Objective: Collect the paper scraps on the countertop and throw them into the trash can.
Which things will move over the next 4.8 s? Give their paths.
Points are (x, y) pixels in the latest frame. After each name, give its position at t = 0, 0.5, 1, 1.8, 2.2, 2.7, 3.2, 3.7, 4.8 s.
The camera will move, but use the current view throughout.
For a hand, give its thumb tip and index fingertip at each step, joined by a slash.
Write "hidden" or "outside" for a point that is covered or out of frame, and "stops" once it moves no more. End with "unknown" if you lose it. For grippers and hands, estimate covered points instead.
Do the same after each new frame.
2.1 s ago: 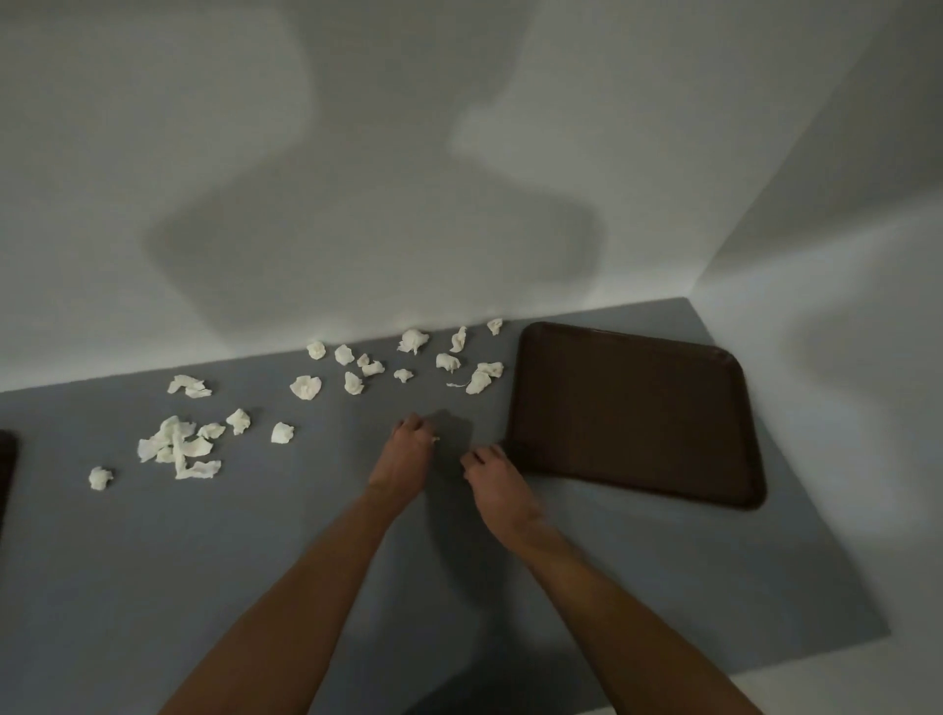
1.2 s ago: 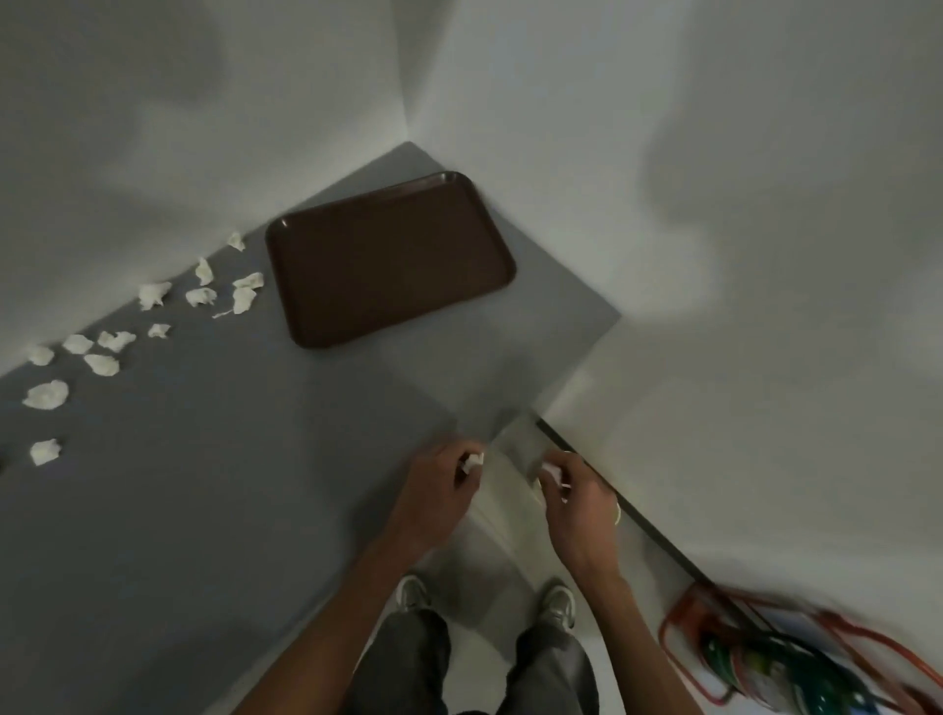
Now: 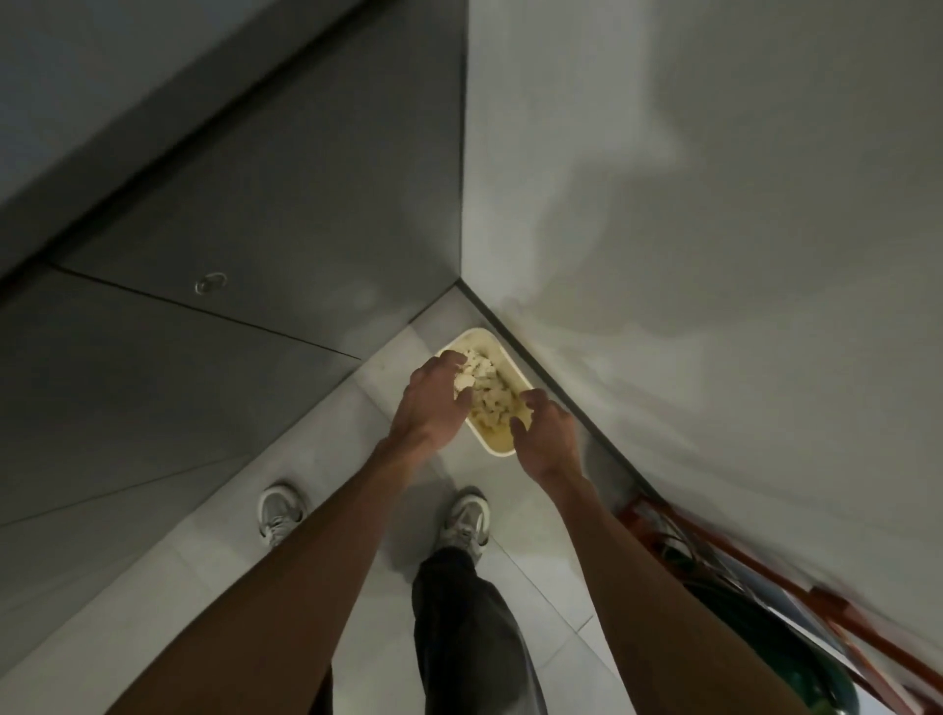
left hand: (468, 389)/(464, 361) (218, 451)/(204, 374) unknown
right hand: (518, 418)/(523, 395) (352, 422)/(390, 369) unknown

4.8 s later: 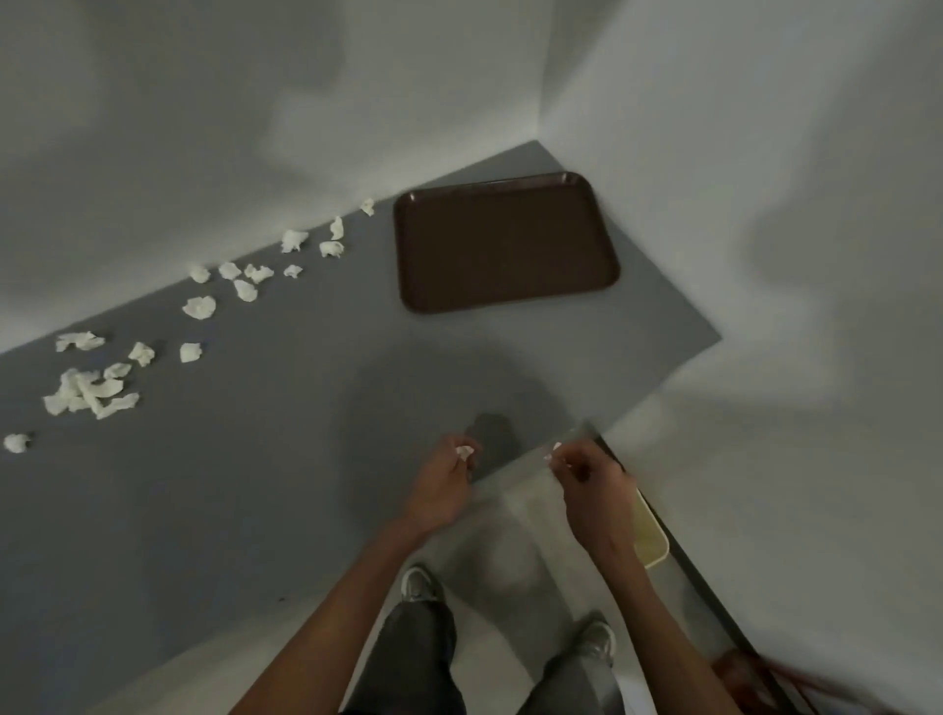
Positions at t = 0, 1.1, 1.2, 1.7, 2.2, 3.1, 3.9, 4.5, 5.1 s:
crumpled white paper scrap: (464, 453) (636, 518) (632, 514) hidden hidden hidden hidden hidden hidden
crumpled white paper scrap: (556, 451) (656, 539) (649, 536) hidden hidden hidden hidden hidden hidden
crumpled white paper scrap: (190, 352) (190, 352) (190, 352) (190, 352) (190, 352) (190, 352) (201, 350) (247, 403) (437, 431)
crumpled white paper scrap: (245, 290) (245, 290) (245, 290) (245, 290) (245, 290) (245, 290) (243, 283) (306, 361) (496, 450)
left hand: (448, 449)/(470, 463) (638, 518)/(636, 516) (632, 514)/(632, 507) (616, 516)/(608, 497) (606, 560)/(584, 526) (244, 578)/(238, 556) (174, 371)/(173, 336) (211, 408)/(227, 395) (428, 439)/(432, 438)
right hand: (552, 462)/(557, 462) (665, 540)/(664, 536) (658, 539)/(656, 530) (664, 533)/(667, 521) (690, 539)/(686, 508) (386, 531)/(381, 508) (243, 307)/(215, 280) (297, 359)/(299, 355) (487, 458)/(483, 459)

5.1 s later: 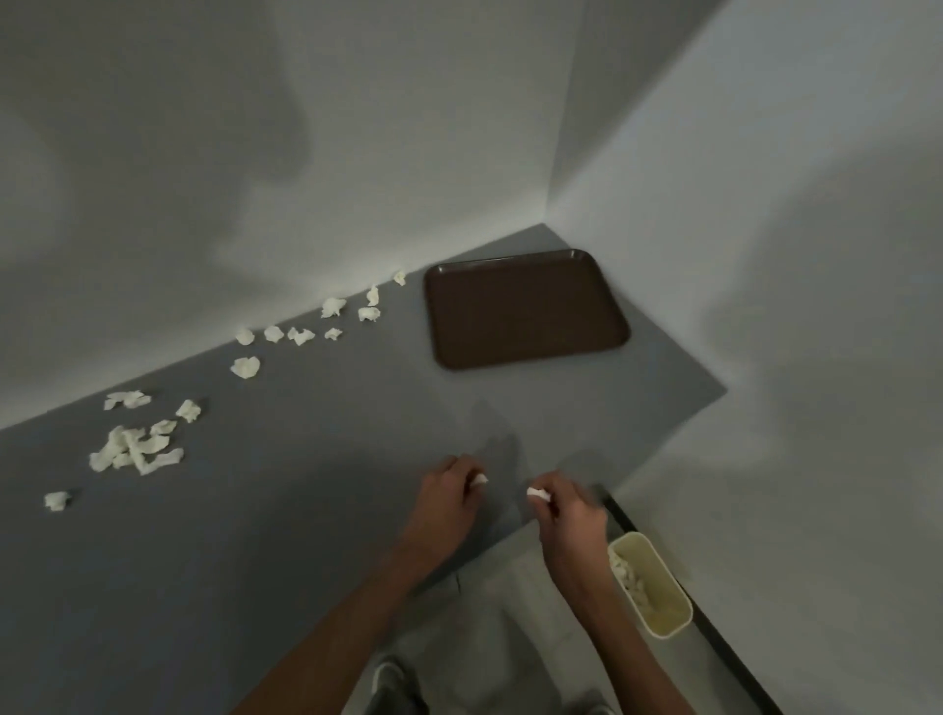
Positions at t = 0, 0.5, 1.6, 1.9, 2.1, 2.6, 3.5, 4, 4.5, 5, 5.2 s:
crumpled white paper scrap: (479, 479) (684, 561) hidden hidden hidden hidden hidden hidden hidden hidden hidden
crumpled white paper scrap: (539, 494) (748, 585) hidden hidden hidden hidden hidden hidden hidden hidden hidden
crumpled white paper scrap: (57, 501) (57, 501) (57, 501) (57, 501) (57, 501) (57, 501) (61, 496) (98, 514) (294, 467) (583, 525) (658, 559)
crumpled white paper scrap: (189, 410) (189, 410) (189, 410) (189, 410) (189, 410) (189, 410) (191, 400) (225, 434) (359, 456) (613, 530) (689, 567)
left hand: (478, 483)/(483, 482) (706, 557)/(706, 558) (655, 564)/(650, 540) (660, 555)/(651, 525) (634, 560)/(624, 525) (408, 557)/(400, 541) (58, 508)/(56, 480) (85, 522)/(96, 501) (288, 477)/(295, 462) (598, 532)/(598, 523) (681, 567)/(679, 559)
right hand: (536, 499)/(533, 500) (757, 590)/(757, 580) (698, 587)/(697, 578) (714, 564)/(712, 548) (699, 551)/(693, 529) (483, 531)/(476, 512) (165, 424)/(134, 404) (229, 430)/(206, 427) (353, 458)/(341, 455) (635, 533)/(626, 529) (710, 567)/(700, 561)

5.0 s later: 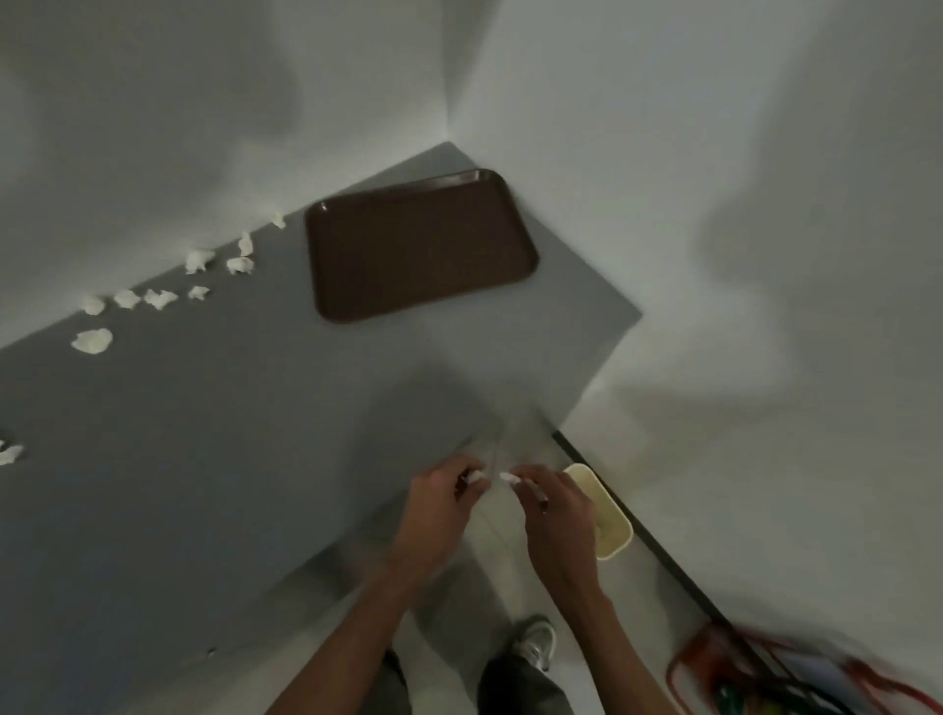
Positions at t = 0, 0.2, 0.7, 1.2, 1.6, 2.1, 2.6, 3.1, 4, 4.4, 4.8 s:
crumpled white paper scrap: (473, 478) (594, 493) (609, 496) hidden hidden hidden hidden hidden hidden hidden hidden
crumpled white paper scrap: (510, 478) (599, 503) (609, 529) hidden hidden hidden hidden hidden hidden hidden hidden
bunch of white paper scraps: (93, 341) (93, 341) (93, 341) (93, 341) (93, 341) (93, 341) (93, 341) (93, 341) (111, 363) (120, 375) (159, 414)
bunch of white paper scraps: (159, 299) (159, 299) (159, 299) (159, 299) (159, 299) (159, 299) (159, 299) (159, 299) (149, 302) (174, 347) (236, 399)
left hand: (483, 485)/(483, 475) (580, 508)/(579, 500) (592, 515)/(591, 512) (590, 503)/(585, 487) (566, 497)/(560, 473) (390, 523)/(387, 499) (160, 531)/(164, 511) (79, 405)/(80, 391) (106, 354)/(105, 329) (110, 386)/(121, 369) (161, 417)/(166, 414)
right hand: (519, 482)/(509, 479) (610, 504)/(601, 499) (617, 528)/(613, 525) (616, 508)/(620, 498) (599, 498)/(602, 481) (484, 490)/(483, 462) (280, 474)/(274, 450) (189, 382)/(175, 362) (158, 313)/(140, 306) (156, 345)/(165, 348) (221, 406)/(212, 397)

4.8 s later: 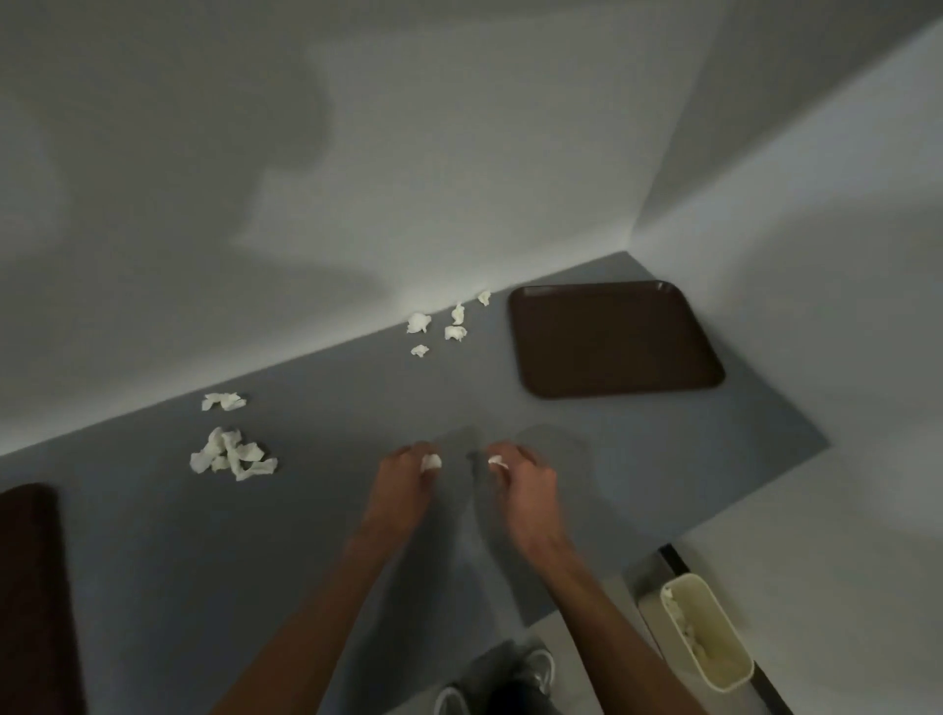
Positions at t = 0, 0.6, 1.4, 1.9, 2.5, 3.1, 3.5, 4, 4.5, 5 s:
bunch of white paper scraps: (430, 461) (688, 555) (723, 615) (710, 621) hidden hidden hidden hidden hidden hidden
bunch of white paper scraps: (497, 461) (793, 615) (775, 655) (719, 640) hidden hidden hidden hidden hidden hidden
small white paper scrap: (420, 349) (420, 349) (420, 349) (420, 349) (420, 349) (420, 349) (420, 349) (420, 349) (420, 349) (438, 384)
crumpled white paper scrap: (455, 333) (455, 333) (455, 333) (455, 333) (455, 333) (455, 333) (455, 333) (455, 333) (455, 333) (456, 352)
left hand: (439, 466)/(436, 463) (694, 565)/(697, 551) (735, 624)/(734, 619) (717, 632)/(714, 611) (726, 629)/(715, 602) (742, 649)/(733, 612) (600, 618)/(597, 594) (481, 510)/(489, 490) (437, 384)/(435, 352) (435, 380)/(439, 355)
right hand: (496, 468)/(484, 457) (793, 607)/(781, 588) (776, 653)/(771, 640) (726, 649)/(719, 629) (779, 661)/(776, 637) (846, 679)/(830, 640) (712, 637)/(702, 601) (589, 512)/(578, 484) (481, 346)/(472, 323) (475, 353)/(465, 346)

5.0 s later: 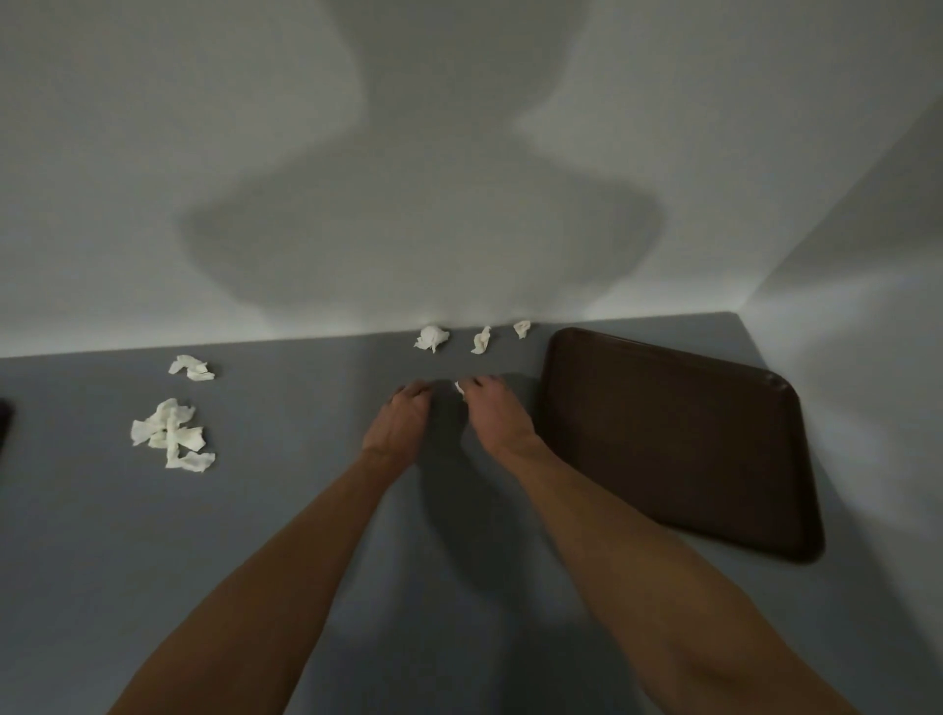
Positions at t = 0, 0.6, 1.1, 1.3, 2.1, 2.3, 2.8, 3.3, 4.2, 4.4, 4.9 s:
small white paper scrap: (419, 427) (421, 505) (537, 692) outside outside outside hidden hidden hidden hidden hidden
crumpled white paper scrap: (460, 388) (486, 505) outside outside outside outside hidden hidden hidden hidden hidden
left hand: (415, 419)/(433, 389) (416, 521)/(433, 499) outside/(547, 710) outside outside outside outside outside outside outside (448, 553)/(446, 524)
right hand: (477, 401)/(468, 387) (492, 509)/(491, 499) outside outside outside outside outside outside outside outside (549, 522)/(550, 492)

